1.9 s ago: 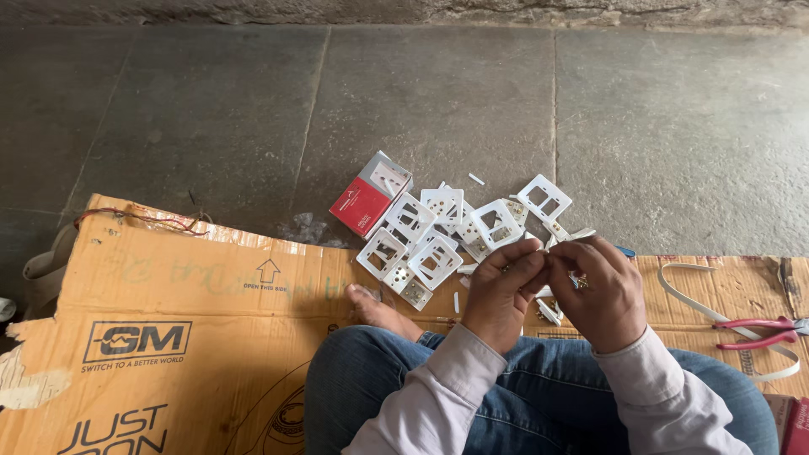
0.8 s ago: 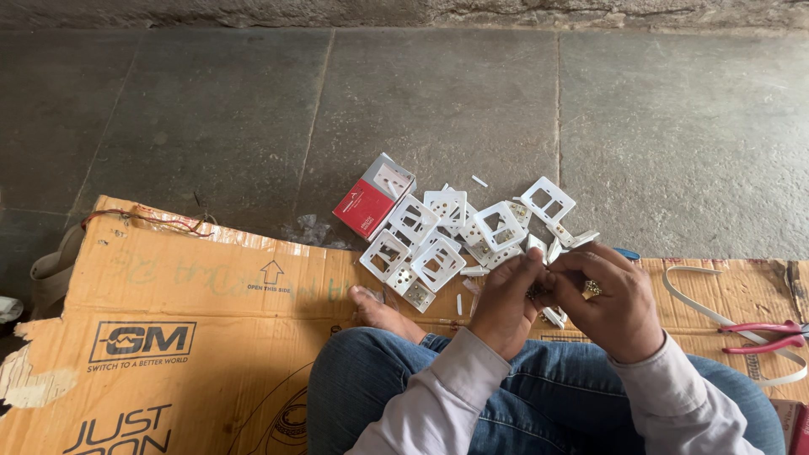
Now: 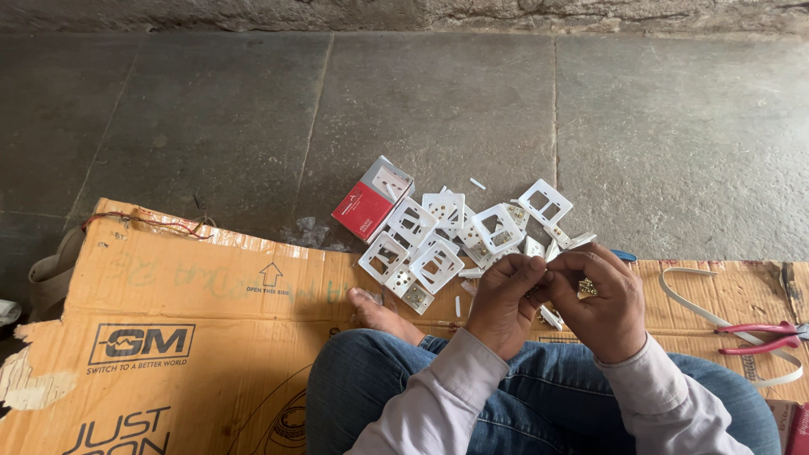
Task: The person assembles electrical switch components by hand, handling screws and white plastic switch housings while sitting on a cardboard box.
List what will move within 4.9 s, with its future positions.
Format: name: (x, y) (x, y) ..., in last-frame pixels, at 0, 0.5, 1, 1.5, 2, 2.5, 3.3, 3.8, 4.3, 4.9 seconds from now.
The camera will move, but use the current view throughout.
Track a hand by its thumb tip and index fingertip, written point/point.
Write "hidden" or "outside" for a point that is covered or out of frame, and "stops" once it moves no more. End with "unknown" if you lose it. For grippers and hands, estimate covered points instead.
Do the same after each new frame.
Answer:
handful of small brass screws: (518, 285) (508, 281) (502, 274) (504, 276) (507, 280) stops
left hand: (536, 262)/(537, 264) (483, 244)/(517, 252) (461, 240)/(513, 235) (460, 241)/(516, 239) (452, 244)/(522, 239) (453, 244)/(524, 239) (455, 249)/(537, 242) (444, 246)/(524, 234) stops
right hand: (552, 273)/(557, 263) (560, 272)/(561, 267) (532, 285)/(531, 279) (533, 285)/(531, 280) (530, 298)/(530, 289) (536, 293)/(533, 282) (517, 306)/(517, 292) (532, 292)/(529, 279) (547, 278)/(561, 268) (533, 306)/(548, 293)

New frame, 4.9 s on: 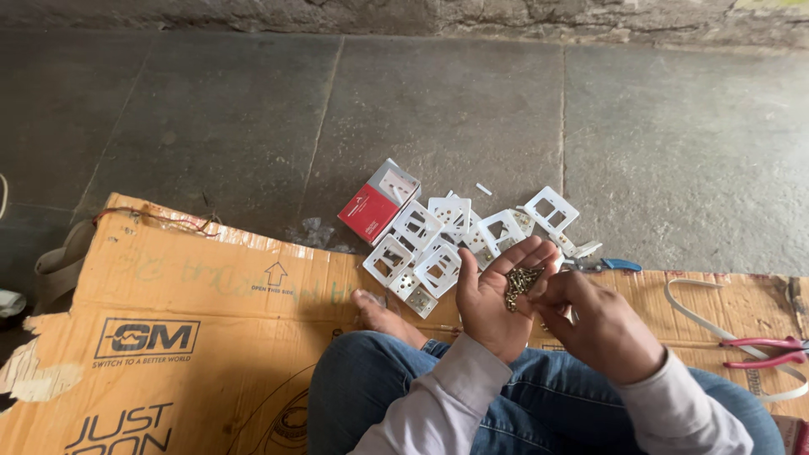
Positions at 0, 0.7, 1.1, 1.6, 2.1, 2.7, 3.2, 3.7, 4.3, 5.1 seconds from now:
handful of small brass screws: (520, 283) (520, 284) (522, 291) (519, 290) (514, 279) (516, 275) (518, 276) (508, 269) (512, 270) (515, 273)
left hand: (453, 249)/(533, 241) (458, 251)/(535, 248) (464, 249)/(542, 248) (462, 246)/(545, 246) (451, 244)/(526, 237) (450, 241)/(530, 235) (449, 243)/(532, 236) (432, 243)/(516, 224) (439, 241)/(522, 225) (443, 244)/(526, 232)
right hand: (539, 309)/(555, 297) (559, 285)/(575, 277) (536, 294)/(532, 277) (529, 299)/(528, 284) (541, 296)/(536, 285) (533, 302)/(521, 283) (532, 299)/(527, 288) (529, 293)/(530, 281) (545, 276)/(551, 271) (553, 279)/(556, 274)

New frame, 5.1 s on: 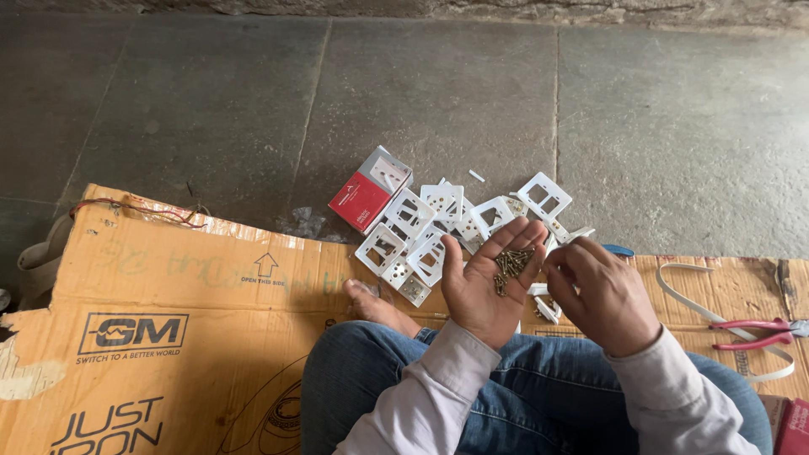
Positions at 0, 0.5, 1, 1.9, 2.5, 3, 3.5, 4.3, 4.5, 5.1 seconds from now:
left hand: (439, 236)/(522, 224) (441, 238)/(522, 225) (450, 238)/(537, 231) (436, 237)/(519, 223) (440, 235)/(524, 226) (440, 236)/(522, 225) (443, 237)/(529, 226) (441, 238)/(524, 225) (435, 235)/(517, 222) (432, 235)/(513, 222)
right hand: (549, 271)/(552, 265) (552, 267)/(553, 262) (520, 298)/(511, 278) (543, 281)/(540, 273) (534, 305)/(533, 292) (537, 297)/(531, 285) (522, 297)/(505, 280) (538, 282)/(529, 268) (540, 274)/(537, 264) (526, 284)/(519, 273)

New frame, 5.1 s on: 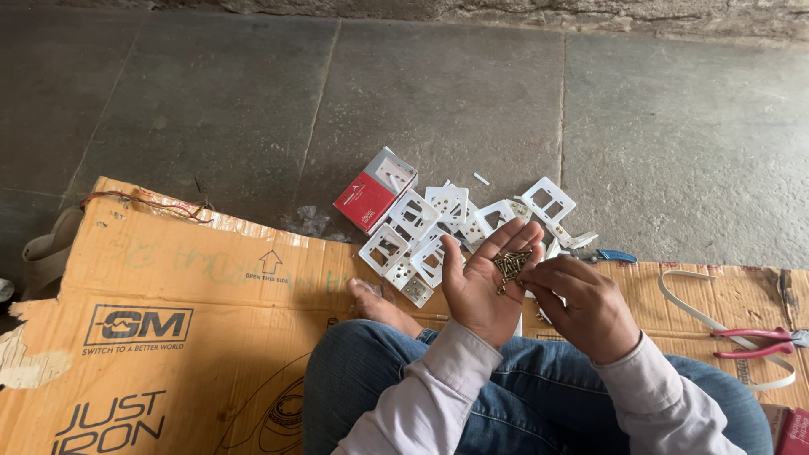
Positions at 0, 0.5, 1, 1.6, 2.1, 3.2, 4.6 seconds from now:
left hand: (438, 236)/(519, 224) (438, 235)/(520, 223) (441, 235)/(523, 224) (445, 237)/(524, 229) (452, 239)/(536, 232) (441, 236)/(523, 226) (443, 236)/(523, 225)
right hand: (531, 287)/(524, 275) (536, 277)/(535, 272) (534, 290)/(534, 284) (553, 270)/(556, 263) (522, 303)/(511, 292) (534, 284)/(530, 273) (533, 298)/(531, 283)

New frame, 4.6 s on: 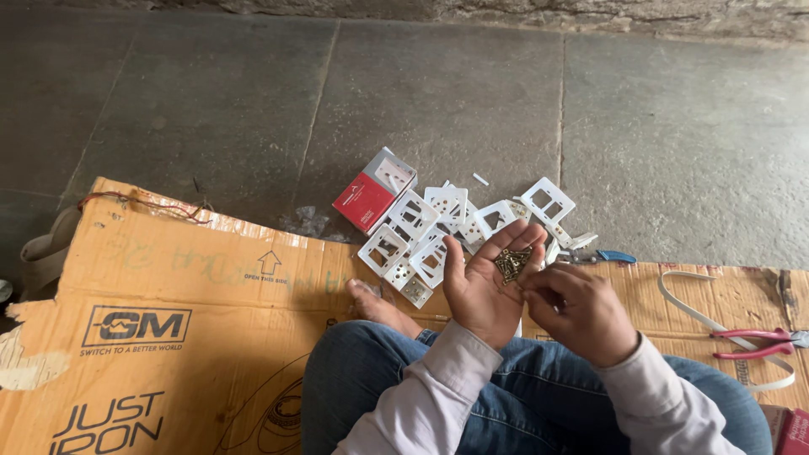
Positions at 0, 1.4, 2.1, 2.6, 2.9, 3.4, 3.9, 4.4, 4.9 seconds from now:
handful of small brass screws: (511, 264) (516, 264) (511, 282) (511, 281) (517, 285) (526, 290) (535, 295) stops
left hand: (441, 235)/(521, 225) (445, 236)/(525, 226) (458, 239)/(532, 223) (455, 239)/(529, 228) (506, 262)/(548, 264) (552, 295)/(585, 241) (533, 261)/(551, 252) (526, 289)/(530, 280) (519, 263)/(517, 260)
right hand: (531, 297)/(530, 283) (537, 286)/(533, 278) (525, 289)/(526, 275) (572, 257)/(545, 244) (543, 269)/(525, 265) (548, 259)/(517, 256) (555, 264)/(528, 252) (561, 259)/(513, 246) (562, 260)/(527, 258)

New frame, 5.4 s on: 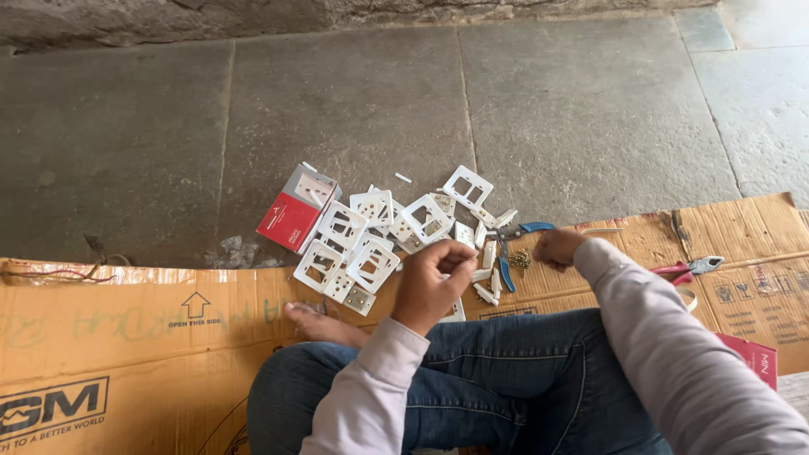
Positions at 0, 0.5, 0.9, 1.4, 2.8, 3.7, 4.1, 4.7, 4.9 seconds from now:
handful of small brass screws: (516, 266) (541, 260) stops
left hand: (472, 263)/(474, 258) (481, 264)/(480, 258) (478, 260)/(479, 256) (475, 259)/(478, 254) (415, 232)/(466, 223) (486, 250)/(483, 236) (485, 251)/(482, 242) (482, 245)/(485, 245) (479, 241)/(485, 246)
right hand: (536, 255)/(541, 260) (534, 252)/(530, 247) (529, 247)/(525, 244) (488, 258)/(480, 264) (479, 271)/(481, 264) (495, 260)/(496, 245) (500, 258)/(498, 247) (499, 258)/(498, 252) (494, 259)/(491, 249)

